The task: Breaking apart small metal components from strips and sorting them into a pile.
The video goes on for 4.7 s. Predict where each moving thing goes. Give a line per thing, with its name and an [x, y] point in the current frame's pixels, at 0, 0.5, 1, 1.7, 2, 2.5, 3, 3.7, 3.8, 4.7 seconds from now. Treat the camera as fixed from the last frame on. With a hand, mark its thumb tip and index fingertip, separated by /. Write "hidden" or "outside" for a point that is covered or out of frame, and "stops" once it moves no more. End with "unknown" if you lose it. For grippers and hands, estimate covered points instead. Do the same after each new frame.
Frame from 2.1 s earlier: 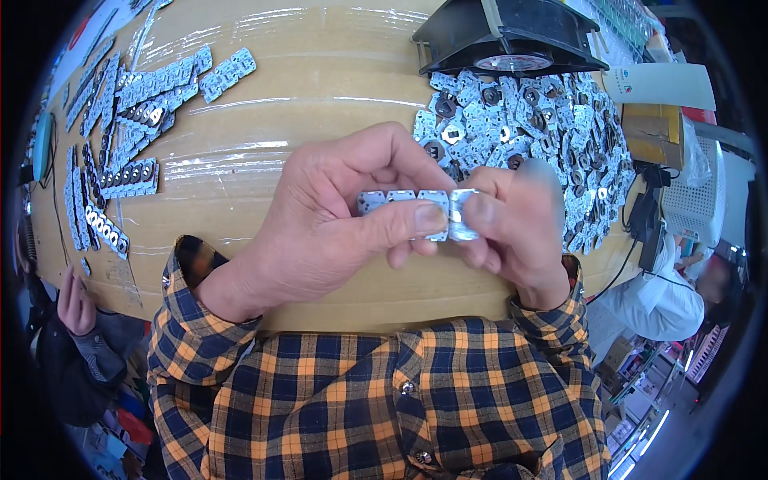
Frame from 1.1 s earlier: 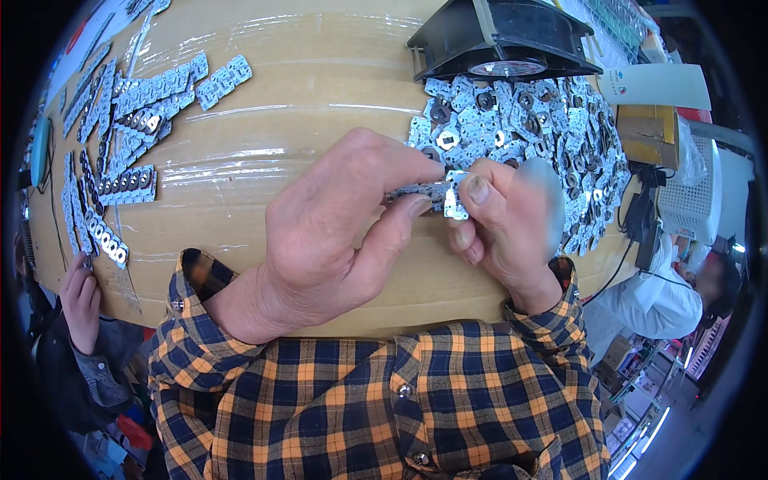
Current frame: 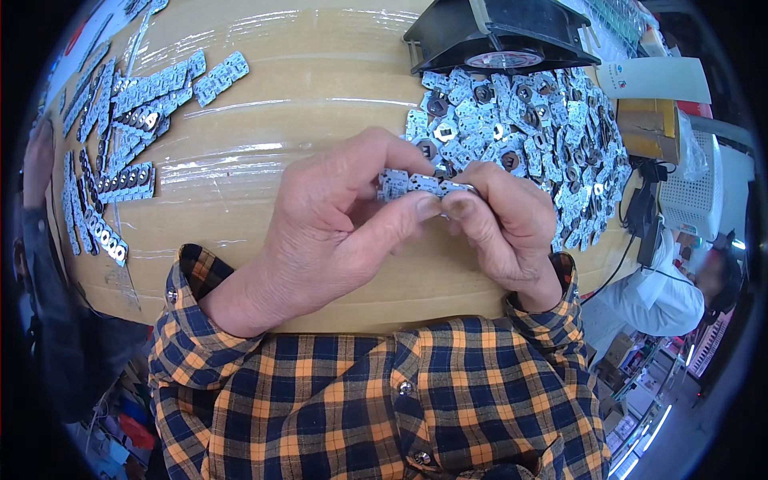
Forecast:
short metal component strip: [422, 188] [416, 182] [429, 191] [423, 179] [421, 182] [431, 197] [450, 187] [457, 194] [457, 186] [437, 187]
left hand: [417, 201]/[428, 180] [412, 196]/[432, 166] [405, 190]/[432, 160] [415, 197]/[437, 166] [419, 204]/[434, 170] [422, 206]/[426, 186] [424, 194]/[439, 163] [421, 209]/[445, 192] [427, 218]/[447, 200] [422, 196]/[439, 170]
right hand: [453, 198]/[452, 204] [488, 164]/[466, 201] [471, 175]/[456, 208] [470, 169]/[476, 182] [479, 166]/[480, 180] [462, 187]/[452, 209] [484, 161]/[469, 202] [482, 165]/[461, 197] [487, 156]/[469, 188] [470, 170]/[466, 177]

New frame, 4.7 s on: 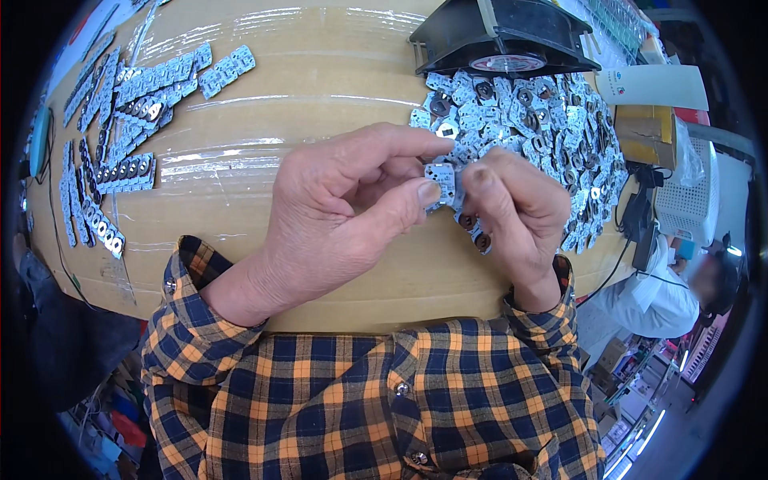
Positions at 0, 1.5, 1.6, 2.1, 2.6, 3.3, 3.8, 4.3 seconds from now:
short metal component strip: [440, 185] [458, 194] [469, 189] [460, 190] hidden hidden hidden hidden
short metal component strip: [227, 72] [227, 72] [227, 72] [227, 72] [234, 63] [404, 232] [401, 253] [390, 274]
left hand: [425, 193]/[442, 168] [443, 217]/[441, 197] [448, 214]/[443, 201] [441, 214]/[440, 193] [242, 76]/[239, 47] [394, 243]/[406, 215] [394, 269]/[417, 247] [391, 285]/[412, 265]
right hand: [472, 169]/[467, 176] [487, 162]/[481, 214] [493, 163]/[491, 213] [480, 168]/[464, 206] [563, 137]/[535, 154] [462, 215]/[444, 232] [464, 251]/[447, 268] [451, 276]/[444, 279]

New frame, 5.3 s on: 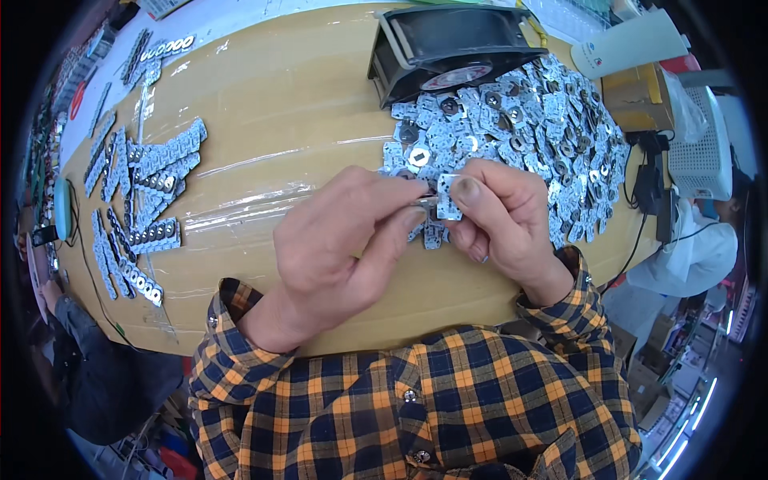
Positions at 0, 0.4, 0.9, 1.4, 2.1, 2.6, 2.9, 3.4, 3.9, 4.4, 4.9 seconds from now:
short metal component strip: [434, 202] [425, 205] [417, 192] [423, 211] [417, 199] [419, 215] [422, 216] [425, 206] [428, 207] [409, 194] [431, 218]
left hand: [406, 209]/[415, 184] [401, 210]/[406, 190] [406, 208]/[419, 182] [414, 216]/[427, 182] [409, 205]/[413, 184] [413, 219]/[416, 201] [408, 217]/[406, 199] [406, 215]/[406, 191] [400, 211]/[405, 194] [399, 210]/[408, 181] [417, 225]/[422, 200]
right hand: [461, 178]/[458, 219] [454, 181]/[448, 222] [461, 174]/[466, 192] [455, 181]/[460, 193] [441, 193]/[451, 211] [450, 203]/[446, 223] [443, 214]/[444, 227] [450, 185]/[457, 217] [444, 197]/[453, 227] [450, 179]/[457, 191] [450, 198]/[449, 227]

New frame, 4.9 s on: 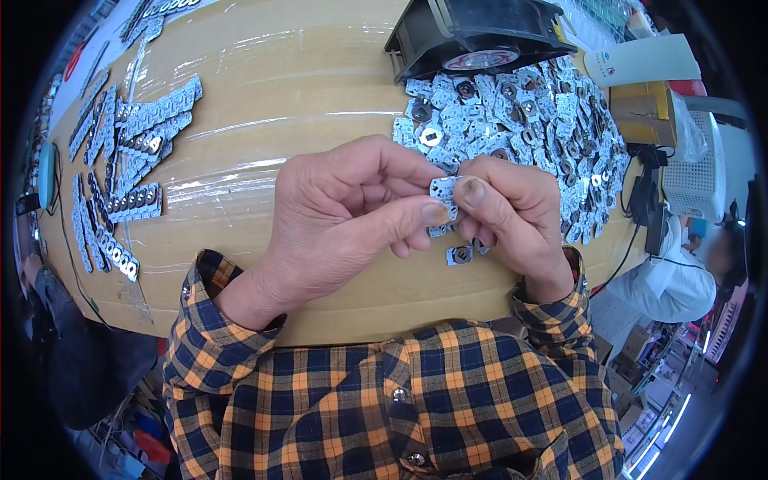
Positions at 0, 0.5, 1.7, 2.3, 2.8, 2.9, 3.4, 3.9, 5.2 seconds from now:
short metal component strip: [444, 198] [451, 183] [452, 142] [431, 152] [433, 161] [433, 163] [431, 158] [431, 157] [446, 148]
left hand: [428, 204]/[434, 179] [427, 206]/[425, 156] [425, 137]/[436, 129] [415, 154]/[421, 124] [419, 181]/[416, 127] [420, 182]/[417, 127] [413, 166]/[419, 129] [412, 154]/[418, 128] [424, 170]/[425, 151]
right hand: [465, 180]/[457, 211] [472, 161]/[462, 210] [477, 119]/[463, 167] [456, 171]/[453, 131] [460, 174]/[454, 132] [459, 175]/[454, 133] [457, 179]/[452, 133] [455, 177]/[450, 133] [463, 148]/[467, 183]

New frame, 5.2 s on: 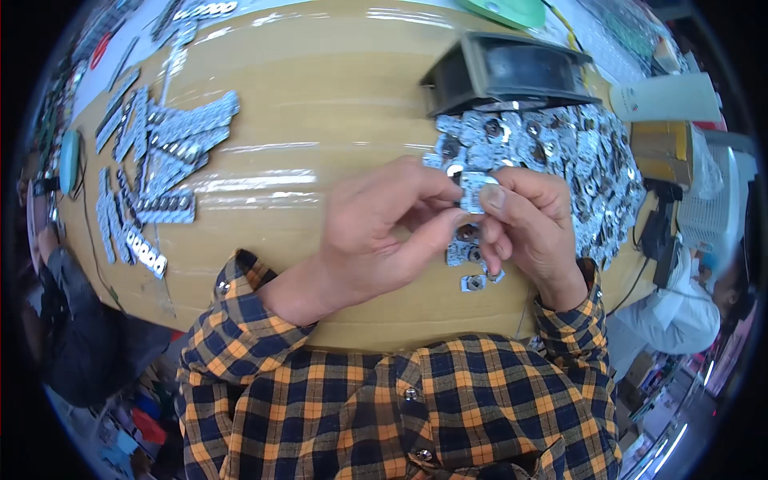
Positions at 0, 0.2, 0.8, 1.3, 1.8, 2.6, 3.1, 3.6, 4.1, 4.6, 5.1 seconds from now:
short metal component strip: [476, 192] [492, 199] hidden hidden hidden hidden hidden hidden hidden hidden hidden
long metal component strip: [192, 121] [192, 121] [205, 117] [367, 231] [410, 270] [436, 203] [419, 176] [428, 199] [444, 182] [439, 176] [427, 174]
small metal component: hidden hidden hidden hidden hidden [498, 199] [443, 252] [463, 217] [481, 183] [477, 173] [481, 174]
left hand: [454, 211]/[458, 195] [465, 215]/[459, 206] [195, 126]/[189, 106] [359, 261]/[358, 214] [420, 295]/[436, 259] [454, 218]/[460, 197] [432, 178]/[444, 160] [436, 201]/[453, 185] [437, 187]/[456, 173] [431, 181]/[450, 166] [428, 176]/[443, 160]
right hand: [492, 192]/[491, 224] [509, 182]/[509, 215] [514, 158]/[524, 174] [497, 213]/[489, 235] [482, 255]/[487, 278] [511, 189]/[503, 223] [460, 244]/[469, 266] unknown

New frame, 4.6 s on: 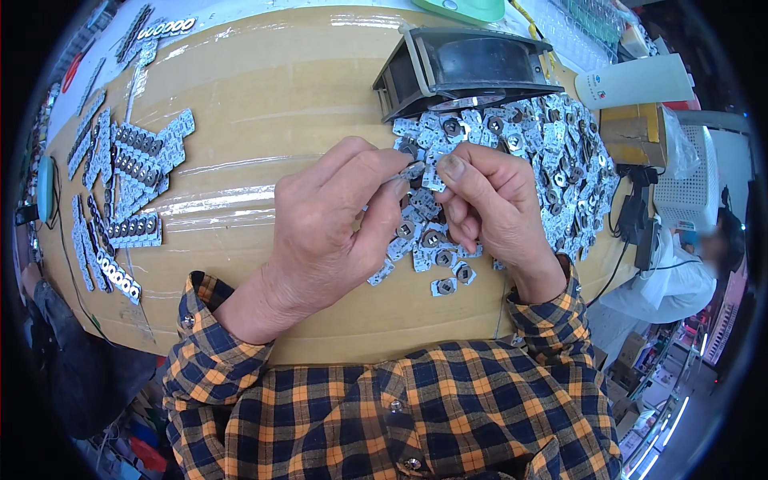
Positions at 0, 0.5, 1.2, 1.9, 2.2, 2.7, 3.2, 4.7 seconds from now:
long metal component strip: [396, 179] [382, 178] [390, 194] [394, 217] [399, 217] [389, 203] [373, 194] [376, 212]
left hand: [386, 185]/[403, 167] [383, 180]/[395, 161] [398, 201]/[411, 179] [405, 222]/[413, 212] [415, 225]/[412, 217] [395, 202]/[413, 183] [388, 191]/[399, 166] [398, 217]/[411, 200]
right hand: [445, 162]/[445, 201] [448, 156]/[453, 197] [451, 179]/[464, 205] [465, 183]/[465, 213] [446, 202]/[450, 232] [451, 162]/[457, 204] [444, 167]/[452, 206] [437, 201]/[440, 226]

